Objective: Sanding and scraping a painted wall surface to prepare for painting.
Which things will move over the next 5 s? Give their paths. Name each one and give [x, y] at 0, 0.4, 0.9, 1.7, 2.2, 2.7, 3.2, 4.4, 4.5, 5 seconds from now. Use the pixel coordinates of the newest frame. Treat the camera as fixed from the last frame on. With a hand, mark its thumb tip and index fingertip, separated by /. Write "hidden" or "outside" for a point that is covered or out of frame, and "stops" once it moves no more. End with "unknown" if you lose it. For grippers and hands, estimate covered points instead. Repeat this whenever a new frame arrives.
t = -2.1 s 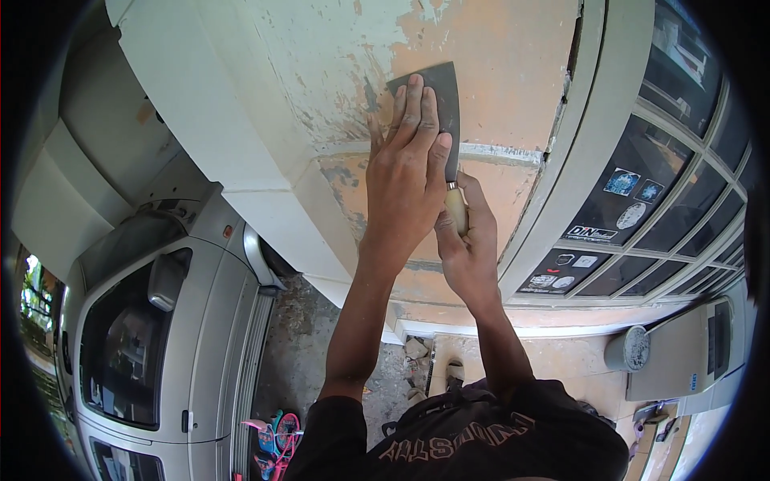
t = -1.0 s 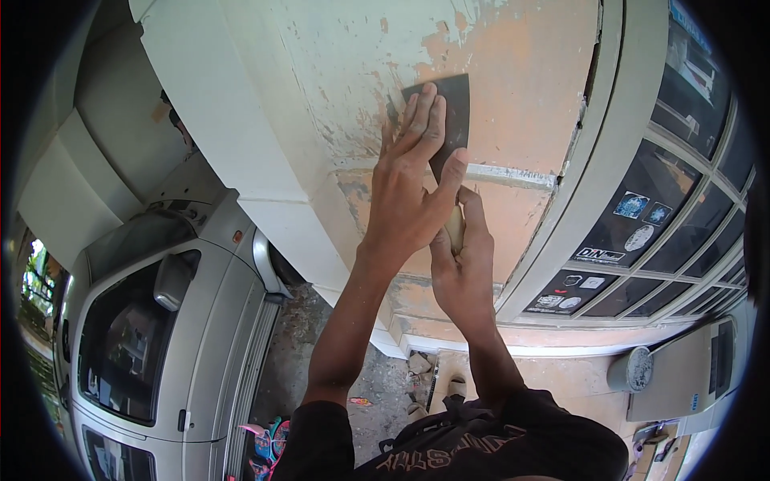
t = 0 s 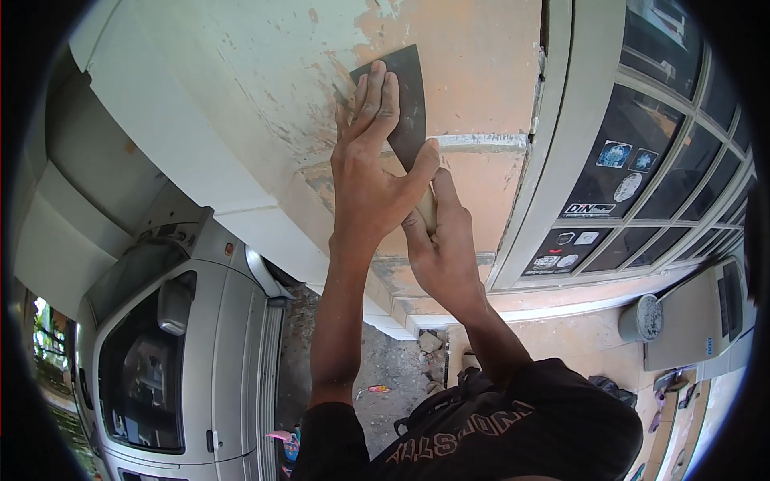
metal scraper with wooden handle: [409, 135] [400, 131] [402, 135] [405, 134] [399, 143] [405, 142] [435, 149] [414, 140] [418, 147] [419, 152]
left hand: [422, 141]/[392, 77] [418, 127]/[386, 68] [343, 233]/[213, 27] [89, 345]/[46, 230] [154, 469]/[55, 358] outside/[64, 352] unknown
right hand: [402, 206]/[414, 176] [396, 192]/[409, 162] [404, 203]/[412, 169] [399, 201]/[405, 168] [403, 209]/[409, 176] [408, 211]/[414, 176] [422, 213]/[430, 183] [425, 202]/[436, 148] [425, 204]/[436, 148] [422, 210]/[436, 156]

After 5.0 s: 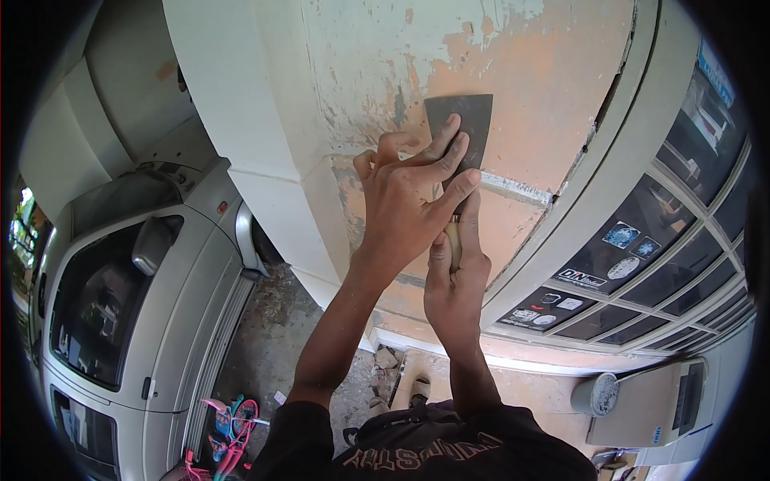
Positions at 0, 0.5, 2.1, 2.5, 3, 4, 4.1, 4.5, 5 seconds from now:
metal scraper with wooden handle: [457, 178] [453, 175] [462, 190] [461, 189] [459, 186] [445, 170] [447, 178] [446, 161] [452, 173]
left hand: [478, 179]/[457, 145] [472, 174]/[451, 139] [483, 169]/[467, 128] [483, 170]/[466, 127] [478, 170]/[465, 126] [468, 155]/[456, 108] [467, 156]/[454, 110] [469, 142]/[454, 93] [473, 148]/[461, 101]
right hand: [442, 233]/[470, 187] [435, 230]/[469, 183] [465, 238]/[461, 184] [454, 241]/[462, 185] [453, 236]/[458, 183] [432, 222]/[442, 173] [433, 223]/[443, 174] [431, 209]/[443, 159] [437, 213]/[448, 164]

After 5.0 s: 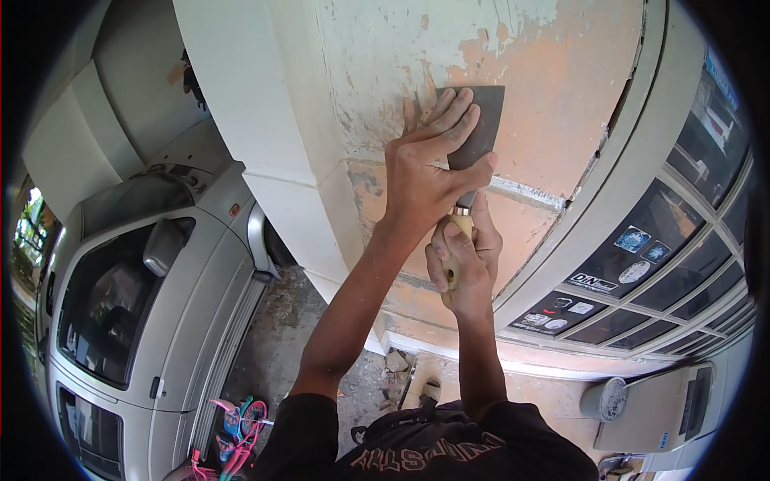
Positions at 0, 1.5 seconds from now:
left hand: [486, 154]/[473, 108] [476, 198]/[464, 147]
right hand: [451, 220]/[461, 171] [461, 231]/[482, 184]

